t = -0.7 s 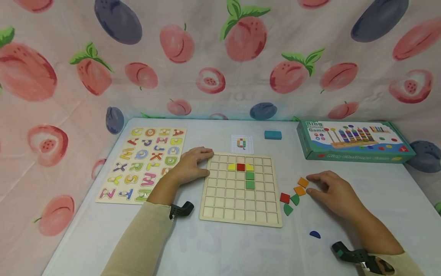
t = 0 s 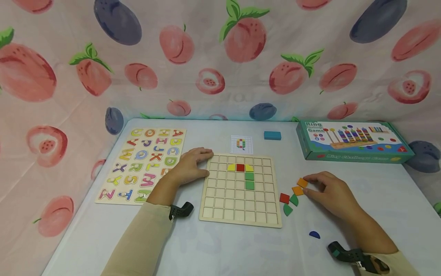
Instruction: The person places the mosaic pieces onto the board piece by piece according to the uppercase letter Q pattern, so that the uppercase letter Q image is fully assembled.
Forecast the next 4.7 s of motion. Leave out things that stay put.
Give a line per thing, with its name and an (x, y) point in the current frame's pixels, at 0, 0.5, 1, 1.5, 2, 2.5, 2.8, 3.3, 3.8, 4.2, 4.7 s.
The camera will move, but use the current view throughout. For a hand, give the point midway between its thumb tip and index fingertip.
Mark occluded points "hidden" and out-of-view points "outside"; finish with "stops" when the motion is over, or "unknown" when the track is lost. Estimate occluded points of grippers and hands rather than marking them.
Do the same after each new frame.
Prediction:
orange square tile: (302, 182) (303, 182) (284, 175) (254, 172) (235, 174) (231, 173) stops
right hand: (304, 185) (305, 183) (286, 176) (256, 173) (237, 173) (233, 174) (233, 174) (232, 174) (232, 176) (243, 177) (263, 181)

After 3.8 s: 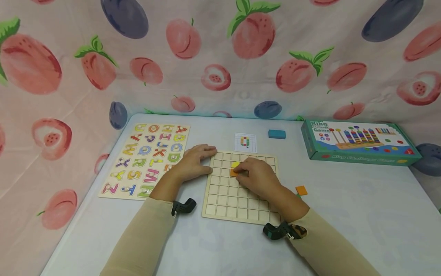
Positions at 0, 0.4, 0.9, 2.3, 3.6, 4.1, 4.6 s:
orange square tile: (301, 190) (301, 190) hidden (302, 190) (280, 180) (260, 182) (242, 180)
right hand: (236, 174) (247, 176) (268, 180) (302, 192) (278, 181) (259, 182) (241, 181)

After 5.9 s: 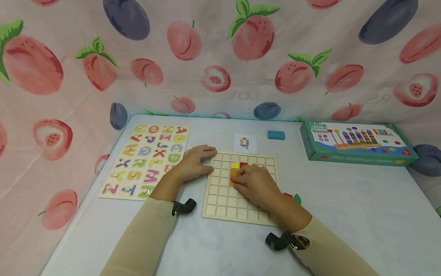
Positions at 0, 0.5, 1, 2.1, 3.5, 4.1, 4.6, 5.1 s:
right hand: (233, 182) (239, 182) (260, 184) (296, 196) (289, 213) stops

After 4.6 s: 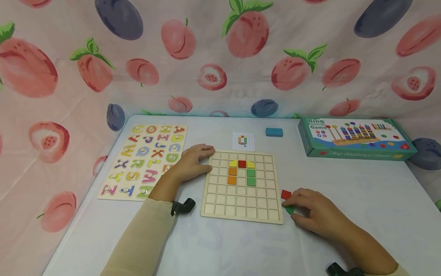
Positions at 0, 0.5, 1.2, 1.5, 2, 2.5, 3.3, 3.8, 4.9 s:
green quarter-circle tile: (290, 209) (290, 209) (290, 209) (287, 203) (271, 188) (249, 184) (232, 189) stops
right hand: (287, 212) (287, 211) (286, 210) (285, 204) (269, 190) (247, 186) (231, 192) (232, 192) (255, 193)

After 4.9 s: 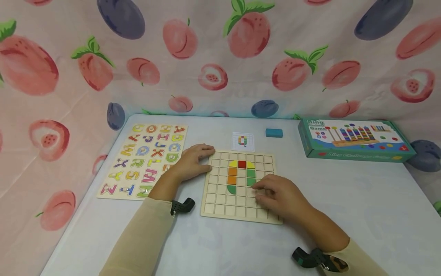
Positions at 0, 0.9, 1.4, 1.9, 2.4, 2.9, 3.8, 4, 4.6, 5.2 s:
red square tile: (286, 195) (286, 195) (285, 195) (286, 194) (281, 190) (263, 184) (241, 191) stops
right hand: (255, 193) (287, 195) (285, 196) (284, 195) (279, 190) (262, 185) (241, 191) (241, 191) (242, 191) (274, 189)

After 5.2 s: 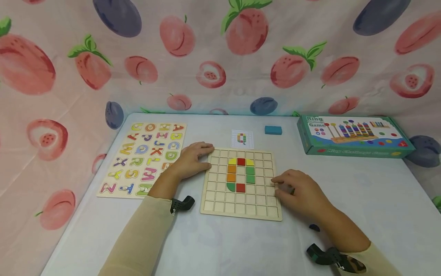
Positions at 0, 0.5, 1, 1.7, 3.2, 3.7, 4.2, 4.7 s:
green quarter-circle tile: (295, 194) (295, 195) (296, 196) (297, 198) (251, 188) stops
right hand: (273, 186) (289, 197) (293, 199) (294, 199) (248, 190) (248, 188) (260, 188) (285, 198)

